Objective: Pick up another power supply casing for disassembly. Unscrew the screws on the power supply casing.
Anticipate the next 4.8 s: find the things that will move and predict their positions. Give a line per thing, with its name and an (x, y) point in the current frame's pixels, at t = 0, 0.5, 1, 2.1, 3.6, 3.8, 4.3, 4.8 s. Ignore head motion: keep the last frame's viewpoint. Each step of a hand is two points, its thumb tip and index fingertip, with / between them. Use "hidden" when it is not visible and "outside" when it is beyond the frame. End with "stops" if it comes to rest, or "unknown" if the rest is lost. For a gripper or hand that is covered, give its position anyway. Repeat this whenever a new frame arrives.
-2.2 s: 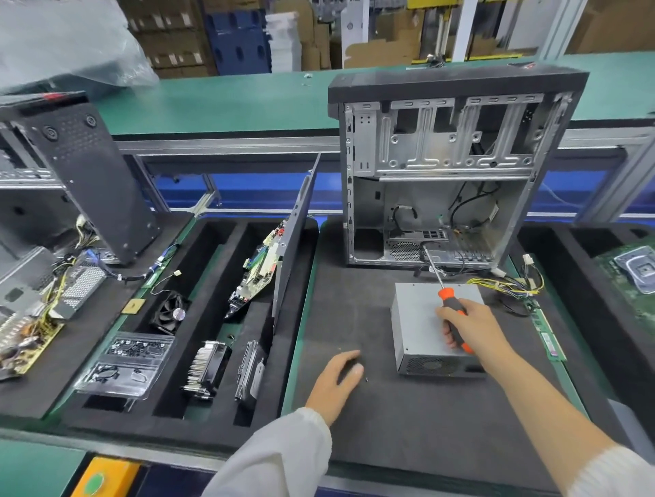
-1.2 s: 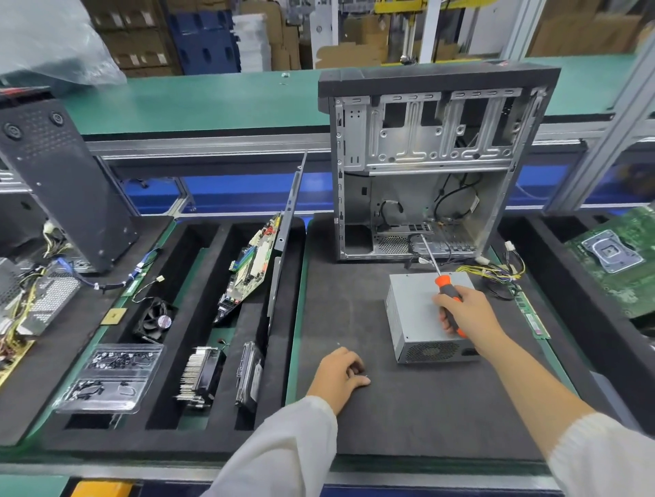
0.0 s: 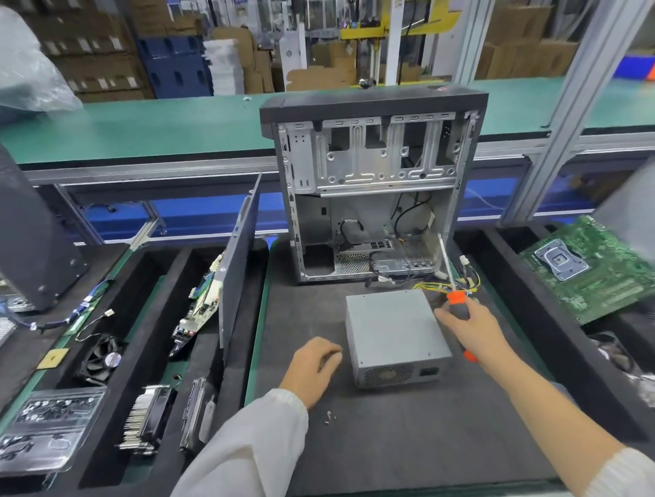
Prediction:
orange and black screwdriver: (457, 302) (456, 319) (483, 281) (440, 269) (458, 292) (458, 293) (462, 298) (508, 309)
grey metal power supply cover: (395, 327) (396, 327) (404, 295) (351, 290) (322, 312) stops
power supply unit with fan grille: (399, 370) (399, 370) (399, 370) (399, 370) (444, 352) (445, 353) (444, 362) (446, 366)
left hand: (339, 355)/(341, 351) (378, 321)/(361, 301) (386, 298)/(362, 262) (318, 283)/(305, 249) (288, 310)/(285, 278) (285, 306)/(284, 278) (409, 330)/(392, 295) (439, 385)/(407, 311)
right hand: (436, 311)/(438, 308) (437, 341)/(426, 313) (454, 301)/(447, 272) (402, 285)/(400, 251) (451, 313)/(457, 310) (452, 314)/(456, 310) (454, 320)/(456, 314) (517, 330)/(502, 311)

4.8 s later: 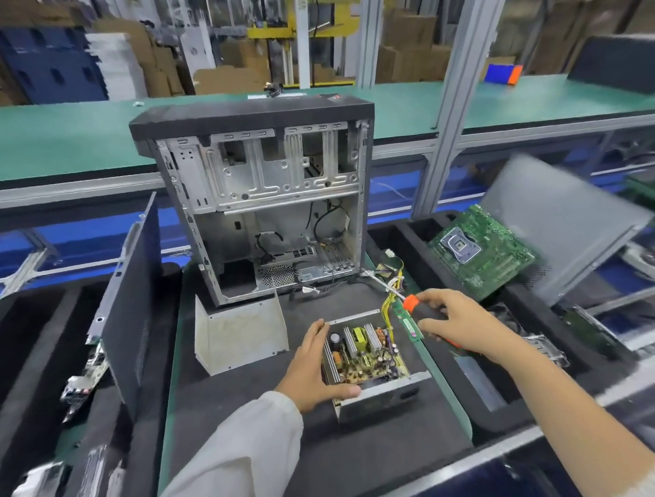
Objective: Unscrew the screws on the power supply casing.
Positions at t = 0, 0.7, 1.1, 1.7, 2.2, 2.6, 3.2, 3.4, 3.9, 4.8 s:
orange and black screwdriver: (412, 304) (410, 307) (403, 265) (368, 252) (344, 254) (323, 257) (311, 258) (318, 260) (315, 257) (318, 264)
power supply unit with fan grille: (370, 366) (373, 358) (384, 363) (365, 335) (363, 333) (362, 332) (362, 334) (362, 333) (365, 335) (364, 339)
left hand: (362, 389)/(328, 320) (375, 408)/(361, 386) (360, 350)/(365, 346) (324, 327)/(325, 314) (325, 326)/(325, 314) (324, 325)/(324, 313) (326, 325)/(325, 312) stops
right hand: (422, 323)/(408, 307) (402, 323)/(402, 318) (409, 278)/(402, 267) (369, 231)/(380, 222) (332, 233)/(347, 222) (291, 226)/(334, 223) (286, 256)/(295, 245) (271, 229)/(321, 218) (277, 243)/(301, 224) (291, 241)/(298, 233)

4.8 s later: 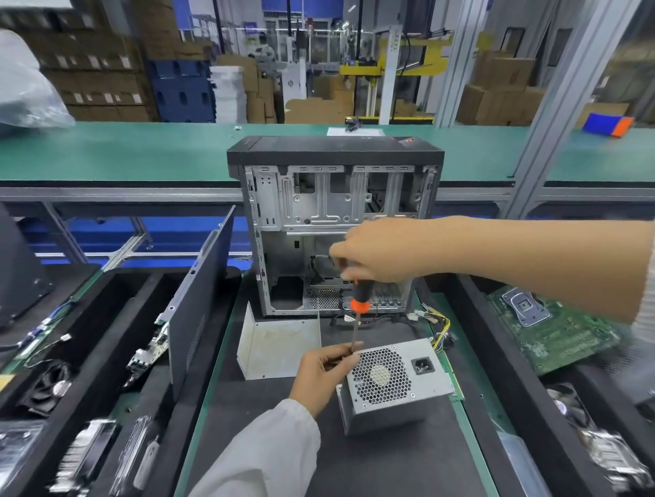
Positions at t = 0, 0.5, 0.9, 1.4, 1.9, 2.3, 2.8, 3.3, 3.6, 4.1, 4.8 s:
orange and black screwdriver: (360, 299) (361, 299) (359, 293) (355, 294) (379, 299) (359, 300) (348, 296) (367, 300) (345, 302) (356, 299) (370, 303)
right hand: (339, 273)/(347, 266) (335, 261)/(373, 258) (322, 275)/(365, 266) (353, 287)/(323, 279) (352, 263)/(407, 276) (344, 297)/(342, 261) (358, 277)/(337, 277) (353, 289)/(379, 276) (348, 286)/(330, 279) (363, 283)/(344, 275) (378, 291)/(385, 273)

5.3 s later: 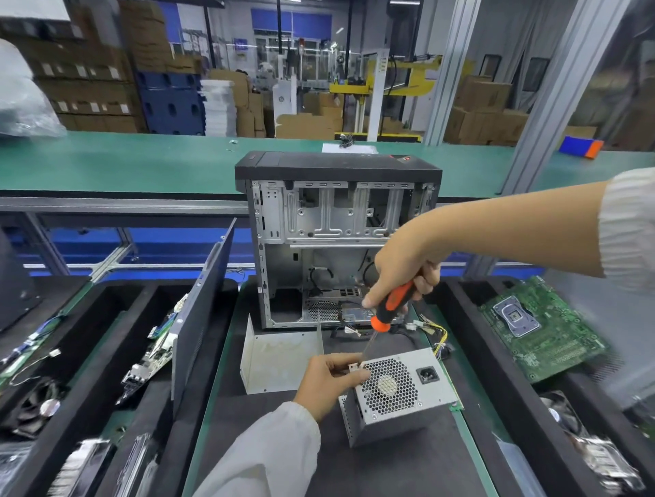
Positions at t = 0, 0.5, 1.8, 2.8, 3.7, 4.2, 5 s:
orange and black screwdriver: (386, 315) (366, 327) (367, 336) (390, 313) (368, 306) (361, 305) (368, 307)
left hand: (367, 374)/(366, 357) (368, 377)/(369, 360) (368, 376)/(374, 365) (362, 374)/(370, 364) (363, 356)/(355, 356) stops
right hand: (366, 305)/(410, 306) (372, 305)/(366, 299) (372, 305)/(371, 310) (356, 274)/(409, 271) (348, 273)/(363, 267) (330, 268)/(356, 259) (364, 278)/(356, 278)

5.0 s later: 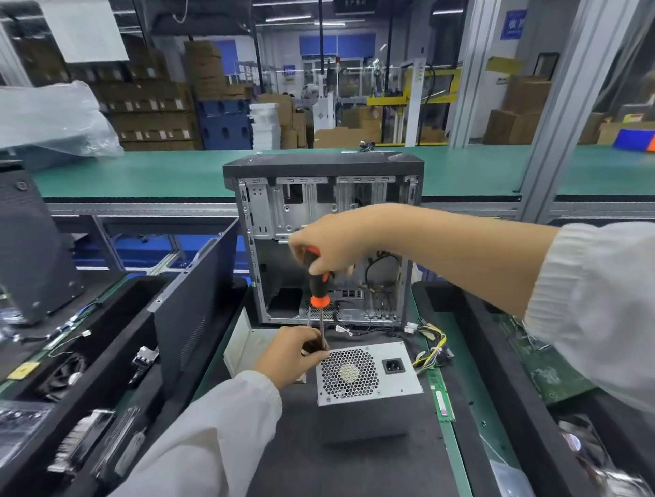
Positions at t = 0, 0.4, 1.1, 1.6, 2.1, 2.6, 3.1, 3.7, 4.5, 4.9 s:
orange and black screwdriver: (319, 292) (324, 295) (349, 271) (379, 279) (382, 286) (379, 286) (381, 290) (379, 290) (366, 285) (365, 284)
left hand: (329, 349)/(327, 349) (330, 348)/(328, 346) (335, 342)/(332, 332) (334, 338)/(323, 338) (337, 340)/(318, 348) (326, 324)/(320, 343) (357, 316)/(361, 322) (377, 324)/(381, 319) (373, 319)/(374, 319) (371, 319)/(377, 315)
right hand: (314, 263)/(310, 263) (289, 258)/(323, 245) (336, 243)/(338, 234) (363, 253)/(374, 245) (366, 257)/(380, 250) (363, 258)/(376, 249) (358, 264)/(382, 258) (357, 259)/(372, 257) (334, 244)/(371, 237) (349, 261)/(360, 249)

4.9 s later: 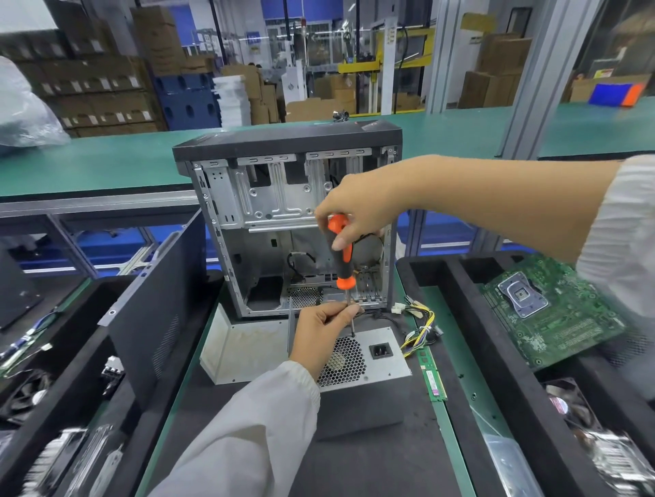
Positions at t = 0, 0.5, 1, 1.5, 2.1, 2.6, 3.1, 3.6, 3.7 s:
right hand: (325, 250)/(337, 233) (341, 245)/(330, 242) (332, 245)/(335, 237) (317, 242)/(345, 232) (315, 236)/(351, 228) (311, 241)/(354, 231) (335, 252)/(327, 239) (340, 245)/(324, 250) (332, 250)/(320, 249)

